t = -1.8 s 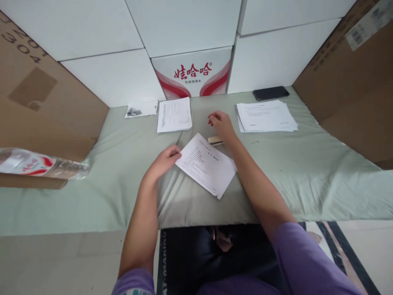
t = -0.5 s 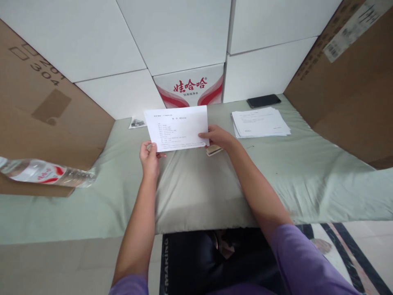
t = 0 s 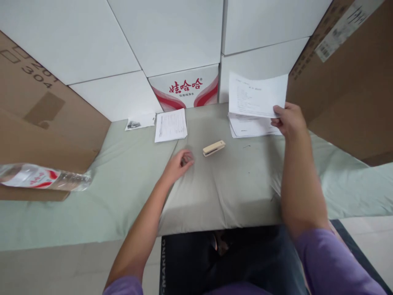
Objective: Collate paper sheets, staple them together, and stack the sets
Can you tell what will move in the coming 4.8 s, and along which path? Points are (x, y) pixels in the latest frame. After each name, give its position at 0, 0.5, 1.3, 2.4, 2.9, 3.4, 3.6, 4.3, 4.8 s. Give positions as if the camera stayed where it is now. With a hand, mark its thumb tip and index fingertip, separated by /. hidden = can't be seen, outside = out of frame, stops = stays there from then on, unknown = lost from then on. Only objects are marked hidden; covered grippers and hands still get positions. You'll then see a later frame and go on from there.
white paper set with printed text: (257, 96) (258, 117) (255, 121) stops
left hand: (193, 162)/(191, 155) (197, 164)/(196, 156) (196, 164)/(196, 156) (180, 135)/(179, 135) stops
right hand: (272, 110)/(275, 108) (279, 119)/(277, 119) (274, 123)/(275, 119) (182, 282)/(183, 279) (195, 269)/(207, 266) (194, 267)/(208, 265) (196, 266)/(203, 266) (200, 268)/(198, 266) (200, 269)/(198, 265)

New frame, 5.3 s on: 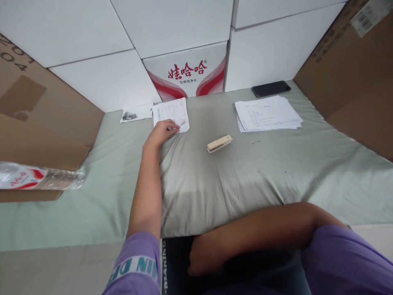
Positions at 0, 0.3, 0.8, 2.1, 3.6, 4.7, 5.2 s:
paper set with two dark pictures: (171, 113) (171, 113) (171, 113) (172, 109) (203, 153) (209, 172) (209, 179)
left hand: (180, 130)/(181, 130) (176, 124)/(177, 125) (181, 128)/(179, 130) (170, 117)/(170, 119) (180, 151)/(180, 142) (191, 159)/(193, 155) (189, 165)/(191, 159)
right hand: (205, 271)/(203, 271) (205, 271)/(203, 270) (206, 271)/(204, 270) (207, 271)/(204, 269) (225, 154)/(222, 151) (229, 149)/(223, 152) (219, 166)/(217, 167)

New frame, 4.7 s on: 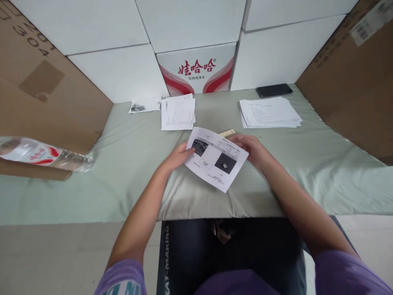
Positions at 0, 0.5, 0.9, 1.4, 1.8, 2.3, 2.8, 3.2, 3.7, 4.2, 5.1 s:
paper set with two dark pictures: (216, 158) (215, 165) (204, 142) (206, 138) (208, 148) (211, 147) (215, 175) (221, 181) (225, 176) (225, 174) (229, 170)
cream stapler: (227, 134) (227, 134) (227, 134) (227, 134) (227, 134) (227, 134) (227, 134) (227, 134) (227, 134) (227, 134) (219, 137)
left hand: (197, 149)/(199, 146) (195, 154)/(197, 149) (181, 139)/(182, 136) (182, 139)/(183, 132) (187, 145)/(189, 142) (190, 148)/(192, 147) (195, 161)/(194, 165) (197, 163)/(195, 166) (196, 161)/(197, 162) (197, 161)/(198, 161) (202, 165)/(201, 165)
right hand: (234, 139)/(227, 143) (224, 155)/(221, 157) (230, 143)/(223, 142) (233, 143)/(228, 146) (235, 149)/(231, 144) (238, 149)/(237, 153) (240, 142)/(228, 147) (226, 163)/(222, 160) (231, 159)/(228, 155) (234, 139)/(240, 137) (217, 126)/(215, 123)

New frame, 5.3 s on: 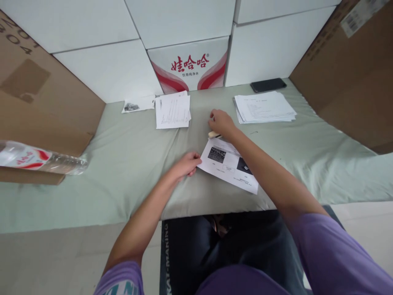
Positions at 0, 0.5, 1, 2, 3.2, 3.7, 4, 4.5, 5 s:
paper set with two dark pictures: (228, 166) (228, 165) (227, 165) (221, 169) (266, 100) (265, 103) (264, 107) (265, 104) (265, 104)
left hand: (202, 162)/(201, 161) (200, 161)/(202, 157) (200, 161)/(202, 157) (192, 158)/(191, 160) (201, 148)/(199, 145) (202, 150)/(200, 146) (202, 150)/(200, 146) (184, 139)/(184, 136) (177, 120)/(178, 119)
right hand: (211, 121)/(210, 118) (209, 119)/(208, 118) (209, 121)/(205, 121) (233, 123)/(232, 128) (292, 101)/(295, 104) (291, 105)/(294, 107) (283, 110)/(294, 105) (210, 165)/(211, 165) (170, 264)/(176, 259)

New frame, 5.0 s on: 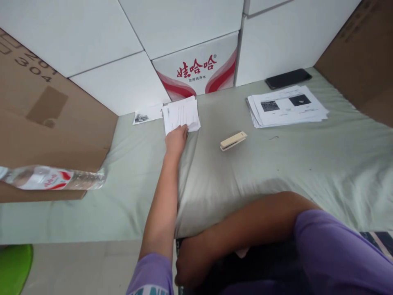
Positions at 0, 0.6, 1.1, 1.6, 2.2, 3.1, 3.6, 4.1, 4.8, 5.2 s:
white paper set with printed forms: (181, 115) (179, 113) (179, 115) (179, 115) (178, 116) (179, 116) (166, 112) (178, 122) (225, 153) (223, 147)
left hand: (187, 131)/(188, 128) (179, 125)/(179, 123) (182, 134)/(186, 130) (182, 134)/(184, 130) (178, 130)/(181, 130) (179, 132)/(182, 133) (144, 114)/(148, 114) (138, 124)/(138, 120) (193, 151)/(193, 145) (203, 152)/(202, 147)
right hand: (187, 287)/(193, 282) (188, 287)/(191, 277) (187, 286)/(188, 278) (188, 286)/(190, 278) (187, 285)/(190, 277) (187, 286)/(191, 279) (183, 284)/(194, 279) (197, 192)/(198, 183) (245, 153)/(239, 150) (245, 150)/(240, 152)

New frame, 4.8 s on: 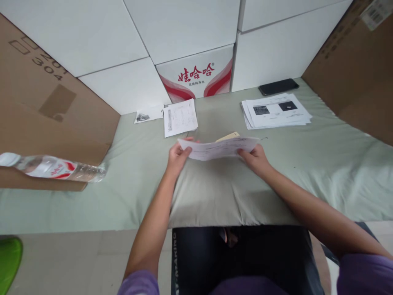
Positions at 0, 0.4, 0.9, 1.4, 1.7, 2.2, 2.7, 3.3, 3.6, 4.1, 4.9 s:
white paper set with printed forms: (218, 148) (217, 144) (216, 145) (215, 146) (213, 147) (216, 143) (214, 141) (207, 170) (218, 174) (237, 171) (247, 168)
left hand: (190, 146)/(191, 142) (199, 148)/(199, 145) (200, 148)/(199, 145) (199, 148)/(199, 146) (196, 147)/(197, 145) (189, 143)/(189, 150) (185, 141)/(187, 146) (192, 153)/(194, 156) (203, 154)/(204, 158) (213, 166)/(210, 171) (217, 163)/(214, 170)
right hand: (236, 149)/(232, 147) (237, 147)/(232, 149) (238, 148)/(234, 152) (238, 150)/(235, 154) (235, 152)/(229, 152) (236, 147)/(228, 147) (235, 151)/(227, 146) (238, 155)/(222, 151) (232, 155)/(228, 157) (245, 149)/(238, 153) (251, 147)/(244, 149)

